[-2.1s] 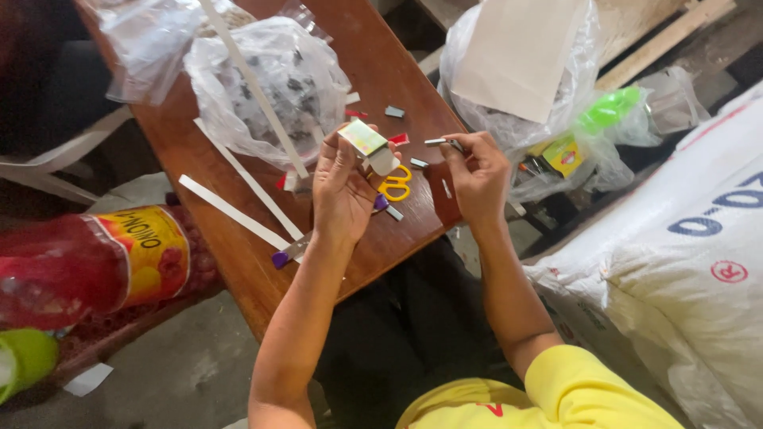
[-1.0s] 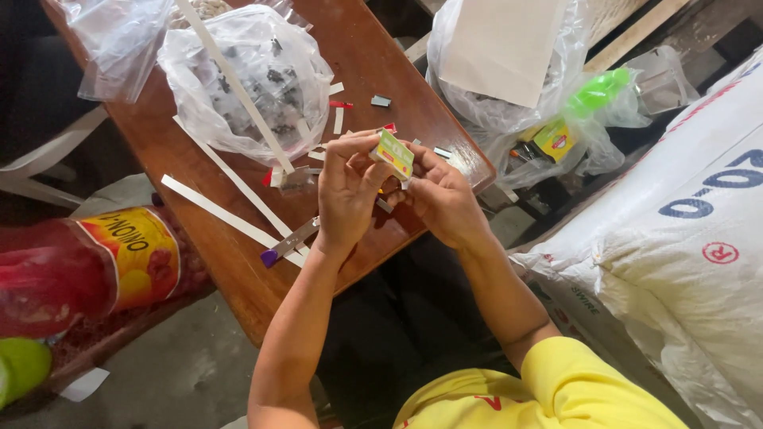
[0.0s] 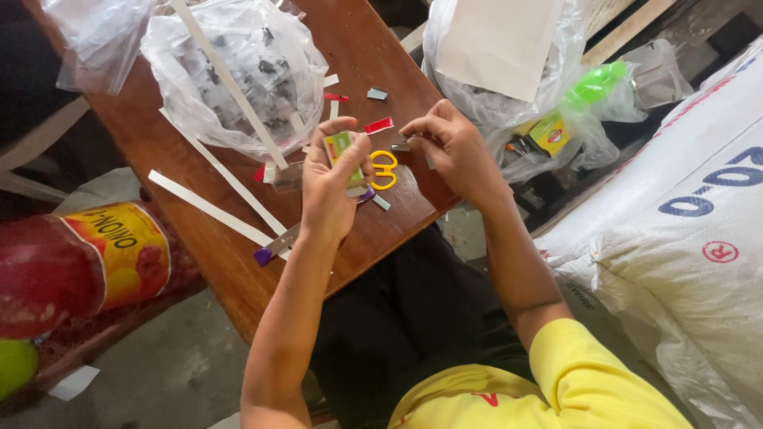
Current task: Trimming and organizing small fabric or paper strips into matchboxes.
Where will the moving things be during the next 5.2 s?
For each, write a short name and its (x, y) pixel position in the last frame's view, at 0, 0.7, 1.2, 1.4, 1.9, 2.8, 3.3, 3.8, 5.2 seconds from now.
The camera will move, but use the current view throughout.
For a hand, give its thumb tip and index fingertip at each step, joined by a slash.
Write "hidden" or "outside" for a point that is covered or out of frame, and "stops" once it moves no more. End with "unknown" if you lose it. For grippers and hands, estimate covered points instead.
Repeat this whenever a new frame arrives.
green and yellow staple box: (343, 158) (356, 173) (348, 167) (350, 170) (356, 171) (362, 171) (361, 171) (362, 170) (367, 147)
silver staple strip: (413, 140) (396, 149) (425, 141) (425, 144) (401, 153) (405, 153) (403, 153) (400, 150) (385, 179)
left hand: (363, 142)/(350, 122) (394, 161)/(384, 131) (380, 153)/(381, 134) (386, 157)/(387, 135) (394, 162)/(390, 145) (398, 169)/(393, 144) (399, 167)/(392, 142) (396, 165)/(391, 140) (343, 140)/(358, 119)
right hand: (407, 140)/(402, 133) (404, 152)/(398, 132) (431, 159)/(411, 123) (424, 162)/(417, 122) (403, 181)/(404, 144) (400, 183)/(400, 151) (402, 175)/(401, 153) (407, 175)/(398, 153) (392, 189)/(390, 179)

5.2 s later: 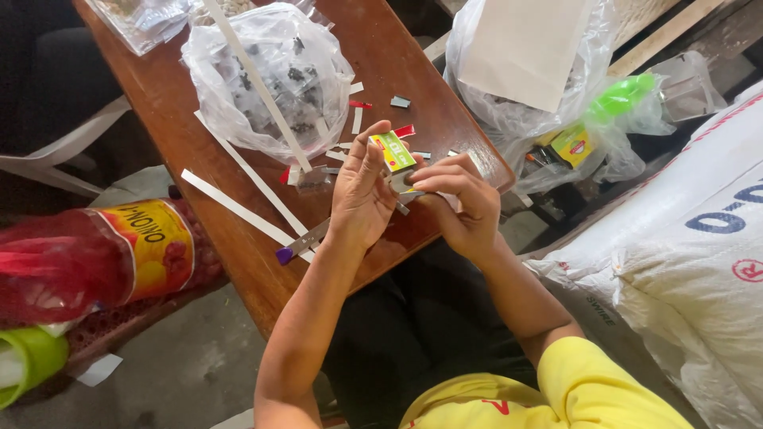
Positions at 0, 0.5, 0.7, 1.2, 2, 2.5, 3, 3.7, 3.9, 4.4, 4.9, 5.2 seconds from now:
green and yellow staple box: (392, 154) (385, 151) (381, 147) (386, 151) (387, 151) (369, 141) (373, 140) (365, 138) (365, 136) (345, 133) (348, 136) (352, 137)
silver staple strip: (409, 185) (405, 183) (404, 182) (400, 180) (402, 167) (439, 189) (438, 196) stops
silver staple strip: hidden hidden hidden hidden hidden (460, 152) (460, 152) (466, 153) (465, 159) (454, 167) hidden hidden
left hand: (370, 146)/(384, 126) (357, 144)/(376, 141) (354, 141)/(373, 139) (354, 148)/(368, 142) (355, 148)/(369, 139) (340, 141)/(351, 138) (342, 140)/(355, 132) (335, 140)/(347, 127) (338, 138)/(343, 131) (319, 137)/(326, 132) stops
right hand: (417, 195)/(415, 184) (408, 194)/(391, 188) (403, 193)/(391, 188) (419, 185)/(412, 176) (415, 164)/(411, 169) (450, 190)/(447, 192) (462, 185)/(448, 186) (470, 157)/(471, 157) (470, 170)/(467, 162) (465, 173)/(463, 154) (442, 171)/(457, 152) (434, 174)/(455, 155)

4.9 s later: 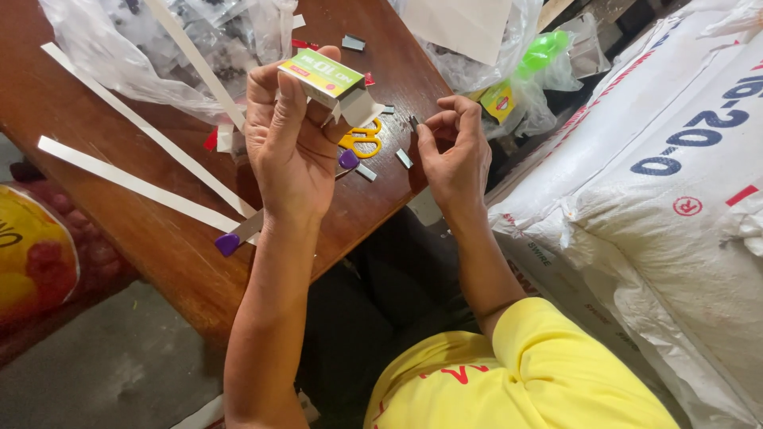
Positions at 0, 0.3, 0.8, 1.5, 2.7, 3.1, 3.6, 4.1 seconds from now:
green and yellow staple box: (324, 80) (330, 82) (341, 83) (343, 82) (353, 87) (355, 88) (382, 93) (353, 86)
silver staple strip: (404, 158) (404, 158) (404, 158) (404, 158) (410, 155) (412, 156) (436, 116) (426, 140)
left hand: (287, 83)/(296, 74) (293, 85)/(298, 79) (307, 84)/(307, 75) (312, 84)/(312, 76) (321, 87)/(318, 81) (326, 88)/(326, 80) (349, 94)/(346, 77) (316, 90)/(315, 74)
right hand: (421, 128)/(441, 105) (410, 132)/(435, 108) (428, 130)/(427, 107) (427, 134)/(434, 128) (416, 156)/(420, 147) (420, 157)/(426, 150) (458, 120)/(458, 108) (431, 140)/(438, 133)

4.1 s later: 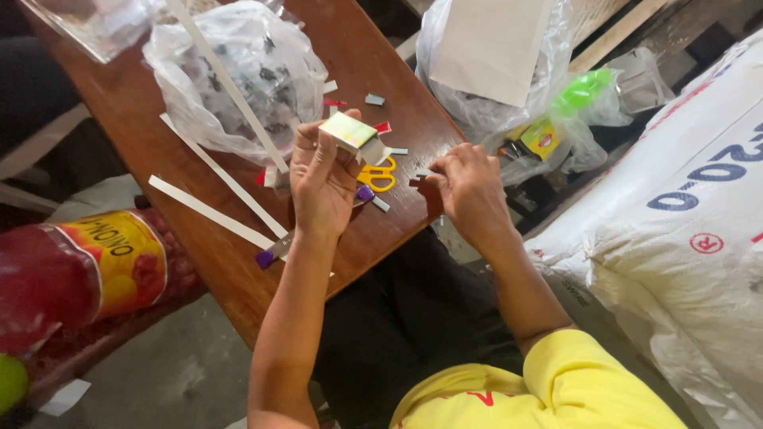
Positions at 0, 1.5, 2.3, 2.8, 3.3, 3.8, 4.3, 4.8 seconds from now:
green and yellow staple box: (351, 133) (344, 135) (346, 191) (367, 228) (368, 235) (365, 242) (369, 252) (374, 252)
silver staple strip: (426, 174) (408, 180) (416, 181) (417, 187) (420, 205) (392, 254) (397, 260) (396, 266)
silver staple strip: (380, 204) (401, 203) (405, 212) stops
left hand: (321, 138)/(323, 126) (318, 136)/(318, 130) (320, 190)/(327, 173) (343, 230)/(351, 226) (346, 237)/(354, 236) (343, 252)/(344, 243) (350, 267)/(344, 257) (350, 262)/(349, 254)
right hand: (426, 174)/(433, 168) (401, 203)/(400, 199) (417, 189)/(422, 169) (414, 186)/(422, 178) (432, 202)/(428, 200) (395, 256)/(390, 244) (398, 263)/(394, 250) (403, 267)/(392, 258)

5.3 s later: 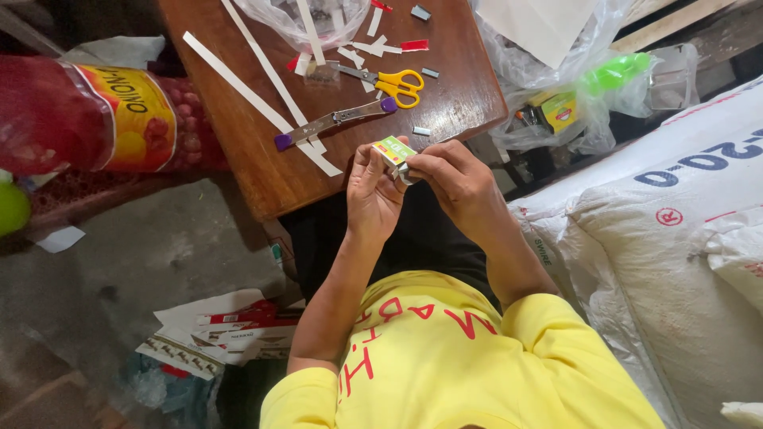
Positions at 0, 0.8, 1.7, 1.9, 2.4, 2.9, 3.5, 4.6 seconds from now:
green and yellow staple box: (396, 155) (405, 150) (402, 144) (398, 141) (407, 120) (426, 110) (397, 143) (387, 182)
silver staple strip: (405, 170) (417, 178) (461, 164) (450, 120) (452, 129) (454, 136) (459, 117) (417, 160)
left hand: (371, 153)/(375, 149) (378, 151)/(380, 141) (376, 142)/(385, 139) (371, 139)/(382, 139) (381, 119)/(379, 111) (413, 116)/(399, 103) (373, 137)/(374, 130) (415, 166)/(407, 156)
right hand: (415, 168)/(406, 161) (434, 173)/(425, 171) (466, 164)/(466, 159) (461, 121)/(457, 118) (456, 126)/(429, 108) (465, 124)/(446, 103) (467, 120)/(455, 83) (424, 160)/(421, 144)

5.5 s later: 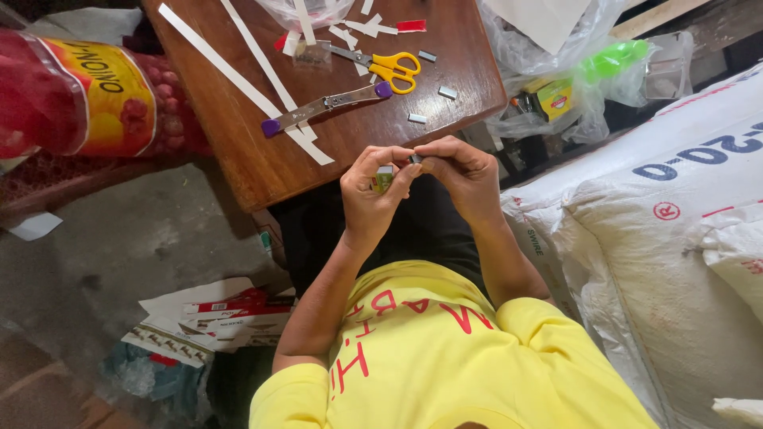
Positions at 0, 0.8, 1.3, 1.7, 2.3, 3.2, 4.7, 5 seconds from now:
green and yellow staple box: (383, 181) (360, 174) (350, 164) (360, 181) (365, 193) (357, 187) (323, 184) (314, 186)
silver staple strip: (415, 158) (411, 135) (408, 120) (408, 120) (408, 120) (408, 120) hidden (413, 115)
left hand: (417, 164)/(409, 153) (348, 173)/(341, 146) (338, 173)/(324, 159) (336, 192)/(343, 164) (347, 199)/(346, 183) (336, 203)/(330, 167) (306, 199)/(281, 167) (298, 201)/(273, 173)
right hand: (422, 161)/(419, 147) (388, 126)/(390, 120) (354, 196)/(365, 143) (368, 195)/(367, 155) (385, 200)/(380, 168) (379, 199)/(378, 166) (361, 127)/(361, 118) (426, 110)/(422, 102)

